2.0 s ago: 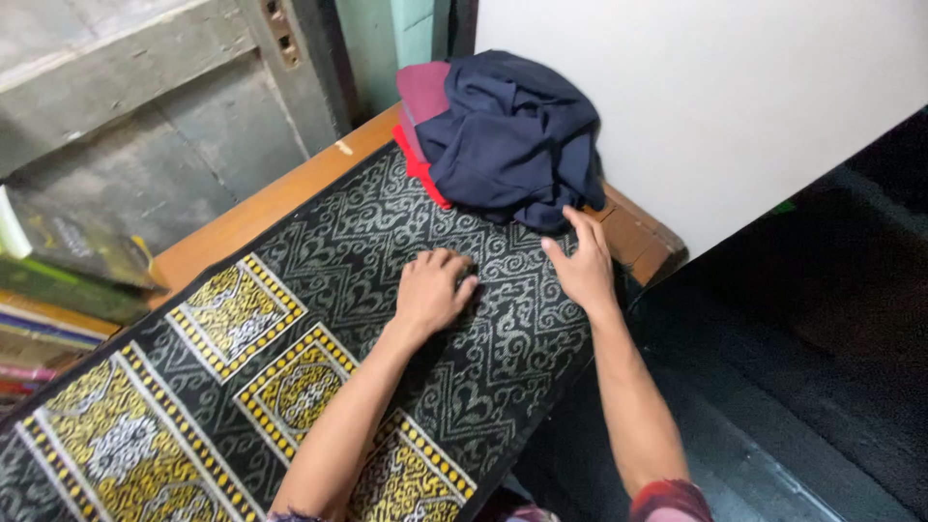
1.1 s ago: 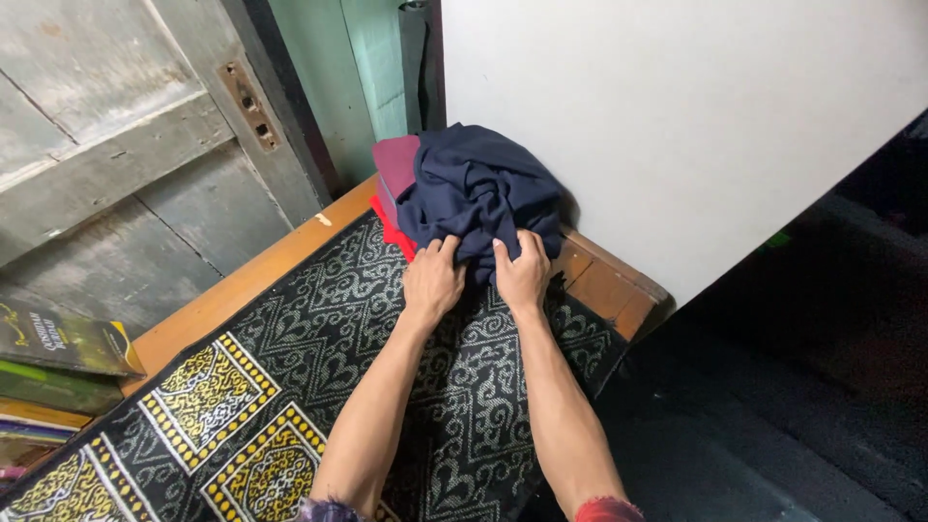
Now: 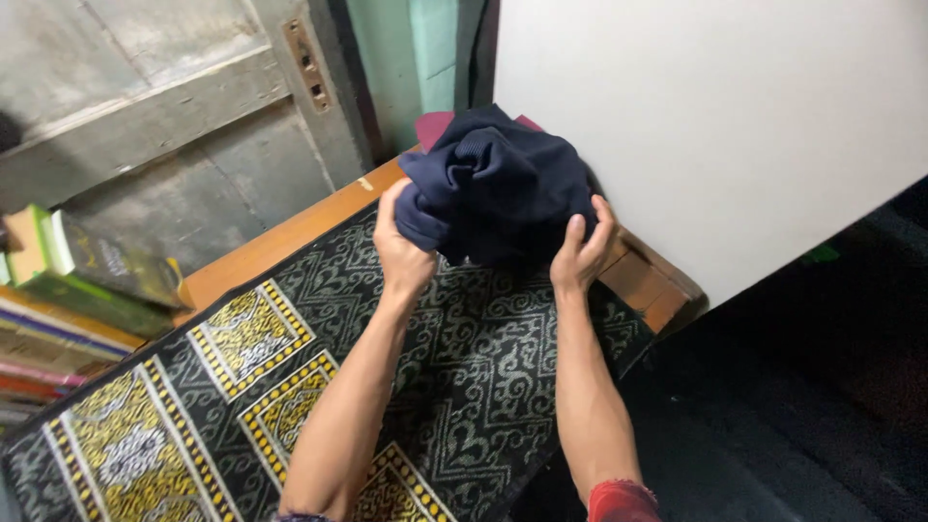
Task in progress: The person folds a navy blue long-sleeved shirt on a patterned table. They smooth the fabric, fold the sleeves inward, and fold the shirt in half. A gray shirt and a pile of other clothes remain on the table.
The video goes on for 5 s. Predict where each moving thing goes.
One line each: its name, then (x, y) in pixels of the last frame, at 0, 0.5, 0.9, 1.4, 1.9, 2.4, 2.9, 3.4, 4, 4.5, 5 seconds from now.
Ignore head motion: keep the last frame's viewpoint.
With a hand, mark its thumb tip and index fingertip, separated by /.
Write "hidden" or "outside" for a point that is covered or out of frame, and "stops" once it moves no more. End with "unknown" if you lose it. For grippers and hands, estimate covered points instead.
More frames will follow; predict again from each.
navy blue long-sleeved shirt: (493, 186) (393, 240) (381, 263) (387, 286) (408, 285) (383, 300) (375, 303) (383, 306) (380, 286) (391, 267) (381, 271)
maroon garment: (434, 128) (434, 128) (434, 128) (434, 128) (490, 178) (499, 194) (475, 200) (497, 173) (379, 321) stops
left hand: (453, 208)/(421, 180) (319, 282)/(289, 260) (295, 312)/(265, 280) (305, 377)/(264, 330) (410, 364)/(393, 327) (333, 372)/(320, 352) (329, 371)/(314, 357) (334, 375)/(319, 362) (340, 379)/(320, 351) outside/(156, 508) outside/(147, 511)
right hand: (576, 216)/(592, 197) (509, 233)/(511, 214) (531, 230)/(522, 221) (482, 261)/(491, 216) (507, 239)/(511, 200) (545, 226)/(542, 197) (460, 268)/(455, 238) (540, 198)/(541, 197) (406, 351)/(400, 312) (413, 327)/(413, 313) (401, 341)/(407, 324)

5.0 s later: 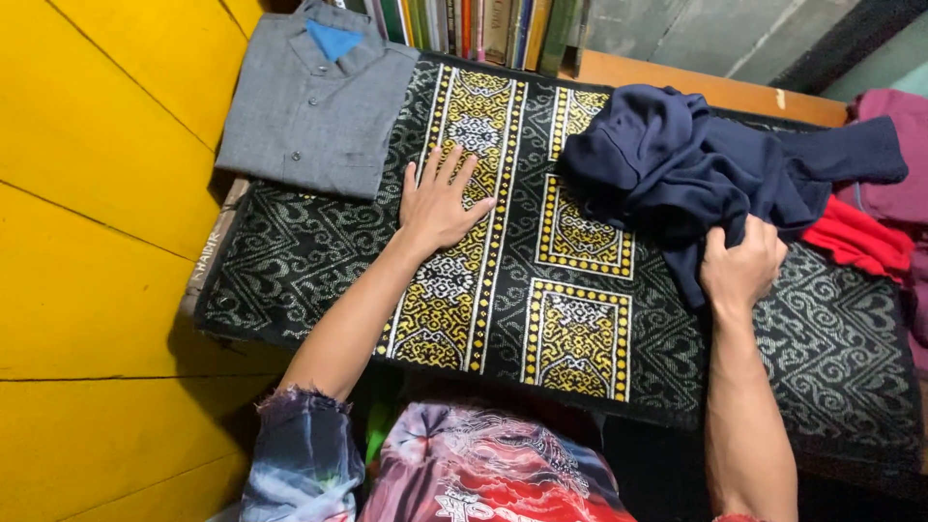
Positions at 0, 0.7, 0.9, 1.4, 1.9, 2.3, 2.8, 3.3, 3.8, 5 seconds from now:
navy blue long-sleeved shirt: (696, 167) (729, 166) (687, 163) (687, 163) (687, 163) (687, 163) (687, 163) (687, 163) (687, 163) (680, 179)
maroon garment: (899, 188) (899, 188) (899, 188) (899, 188) (899, 188) (899, 188) (899, 188) (899, 188) (899, 188) outside
bright red garment: (858, 239) (858, 239) (858, 239) (858, 239) (858, 239) (858, 239) (858, 239) (858, 239) (858, 239) (893, 205)
folded gray button shirt: (316, 107) (316, 107) (316, 107) (336, 90) (327, 94) (326, 96) (302, 107) stops
left hand: (492, 198)/(471, 157) (365, 145)/(365, 155) (260, 120)/(229, 108) (259, 111)/(239, 109) (241, 112)/(221, 103) (238, 118)/(206, 103) (373, 167)/(360, 131) (366, 176)/(350, 137) (540, 180)/(545, 147) (616, 209)/(622, 146)
right hand: (720, 230)/(738, 223) (620, 162)/(630, 130) (460, 125)/(464, 97) (373, 69)/(382, 82) (340, 91)/(352, 80) (357, 96)/(370, 89) (481, 172)/(484, 140) (478, 195)/(487, 160) (618, 180)/(624, 152) outside

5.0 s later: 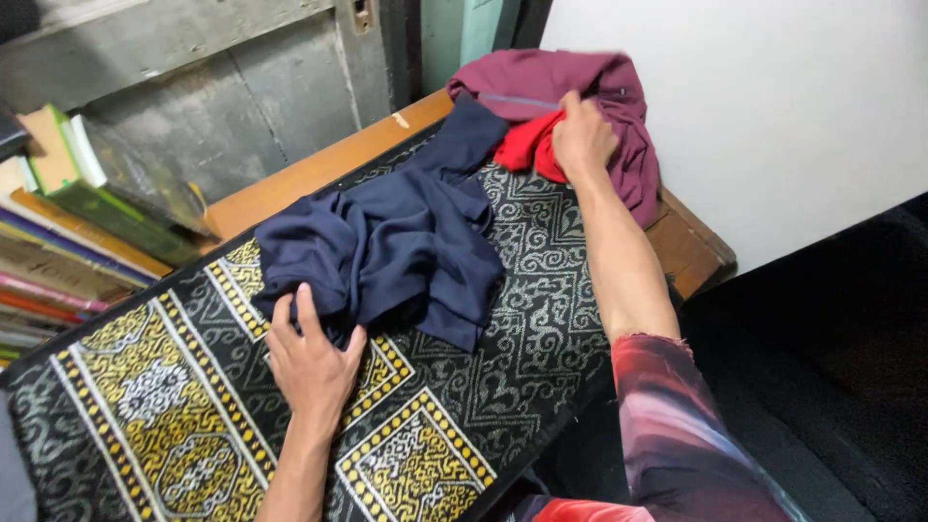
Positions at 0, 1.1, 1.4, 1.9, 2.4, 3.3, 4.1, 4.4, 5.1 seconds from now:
navy blue long-sleeved shirt: (389, 249) (387, 212) (387, 212) (387, 212) (389, 256) (361, 320) (309, 371) (302, 386) (315, 379)
maroon garment: (580, 94) (585, 74) (600, 68) (593, 77) (584, 90) (564, 133) stops
bright red garment: (531, 145) (548, 137) (553, 123) (509, 107) (525, 136) stops
left hand: (358, 329)/(304, 289) (539, 149)/(539, 92) (541, 101)/(542, 76) (552, 144)/(552, 105) (461, 239)/(450, 203) (376, 362)/(376, 337) (232, 410)/(249, 383) (245, 398)/(248, 380) (283, 389)/(264, 370)
right hand: (574, 117)/(567, 107) (575, 165)/(601, 122) (602, 148)/(617, 116) (578, 153)/(595, 125) (576, 160)/(593, 130) (425, 318)/(416, 297) (366, 324)/(362, 303) (363, 344)/(367, 339) (360, 297)/(352, 273)

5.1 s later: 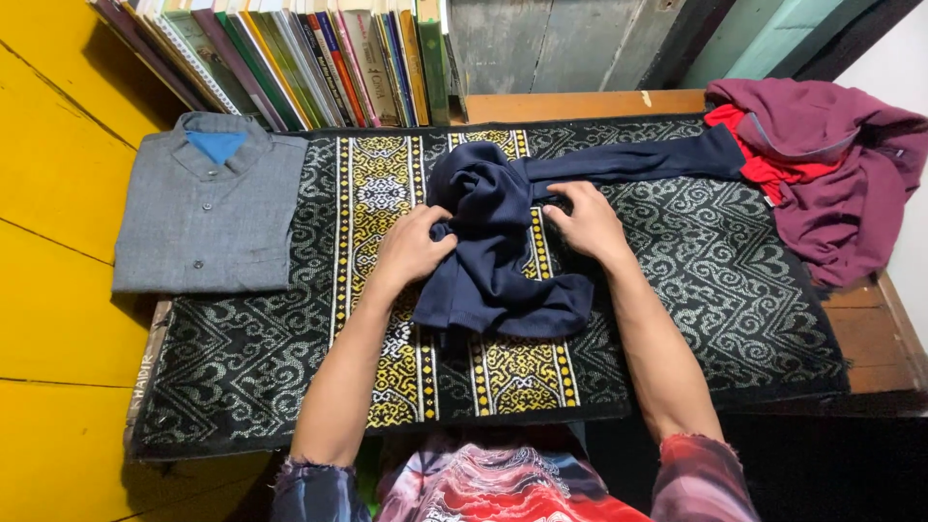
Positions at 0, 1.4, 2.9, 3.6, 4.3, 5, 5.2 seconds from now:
navy blue long-sleeved shirt: (493, 244) (532, 206) (525, 186) (585, 158) (580, 179) (552, 243) (554, 235)
left hand: (456, 243)/(448, 222) (504, 280)/(492, 252) (455, 230)/(452, 183) (506, 188)/(507, 136) (435, 175)/(432, 160) (517, 319)/(521, 294) (610, 359)/(616, 323)
right hand: (546, 211)/(549, 191) (587, 240)/(593, 207) (596, 218)/(613, 168) (661, 217)/(680, 176) (746, 215)/(747, 210) (778, 290)/(761, 249) (746, 290)/(737, 256)

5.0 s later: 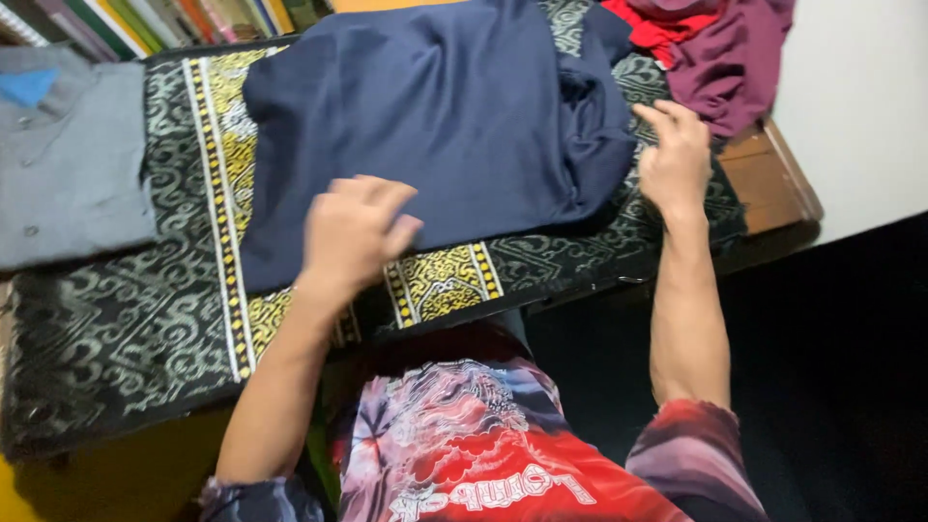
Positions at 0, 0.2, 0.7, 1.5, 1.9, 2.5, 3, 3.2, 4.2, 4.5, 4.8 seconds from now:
navy blue long-sleeved shirt: (428, 130) (436, 128) (419, 129) (455, 129) (418, 129) (418, 133) (418, 131) (420, 136) (433, 132) (442, 156) (437, 161)
left hand: (409, 221)/(408, 192) (513, 246)/(515, 210) (577, 226)/(591, 208) (607, 269)/(626, 259) (598, 280)/(599, 258) (298, 152)/(261, 149) (293, 140)/(258, 147) (305, 153)/(274, 153) (289, 181)/(247, 191) (262, 183)/(249, 174) (229, 200)/(194, 185)
right hand: (656, 149)/(637, 109) (631, 157)/(620, 124) (694, 258)/(710, 255) (742, 345)/(758, 307) (664, 279)/(667, 260) (476, 123)/(480, 103) (469, 131)/(473, 115) (492, 99)/(497, 79) (621, 148)/(632, 151) (636, 151)/(645, 151) (684, 152)/(688, 146)

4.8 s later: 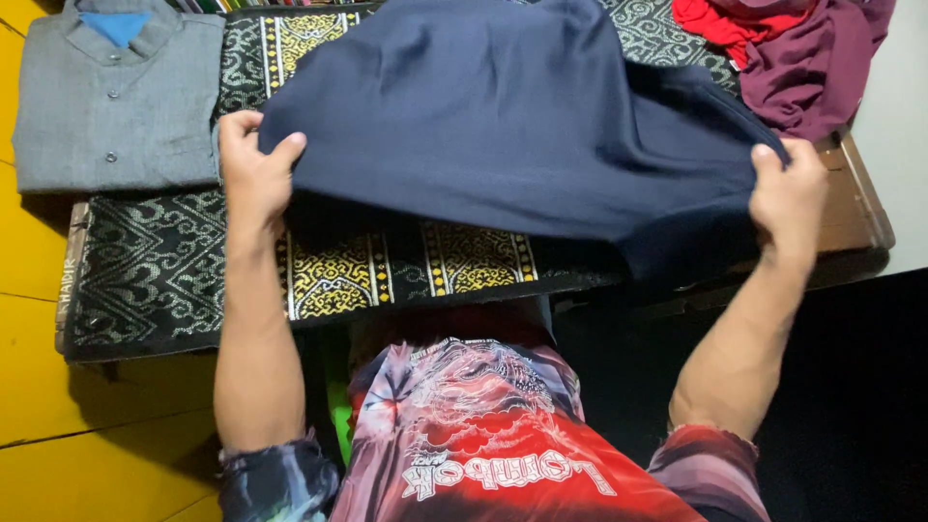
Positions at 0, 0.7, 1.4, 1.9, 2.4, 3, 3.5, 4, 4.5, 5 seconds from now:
navy blue long-sleeved shirt: (500, 128) (487, 168) (515, 192) (525, 156) (512, 150) (478, 172) (470, 166) (481, 163) (469, 164) (474, 170)
left hand: (293, 144)/(264, 124) (416, 95)/(407, 66) (585, 57)/(579, 32) (582, 16)/(582, 9) (580, 6)/outside (336, 80)/(334, 68) (333, 98)/(332, 87) (329, 88)/(326, 74) (280, 40)/(274, 34) (306, 64)/(279, 61)
right hand: (763, 155)/(768, 149) (675, 110)/(686, 98) (651, 71)/(663, 70) (707, 67)/(715, 72) (700, 74)/(713, 72) (461, 58)/(456, 44) outside (510, 18)/outside (456, 28)/(464, 24) (452, 43)/(460, 36)

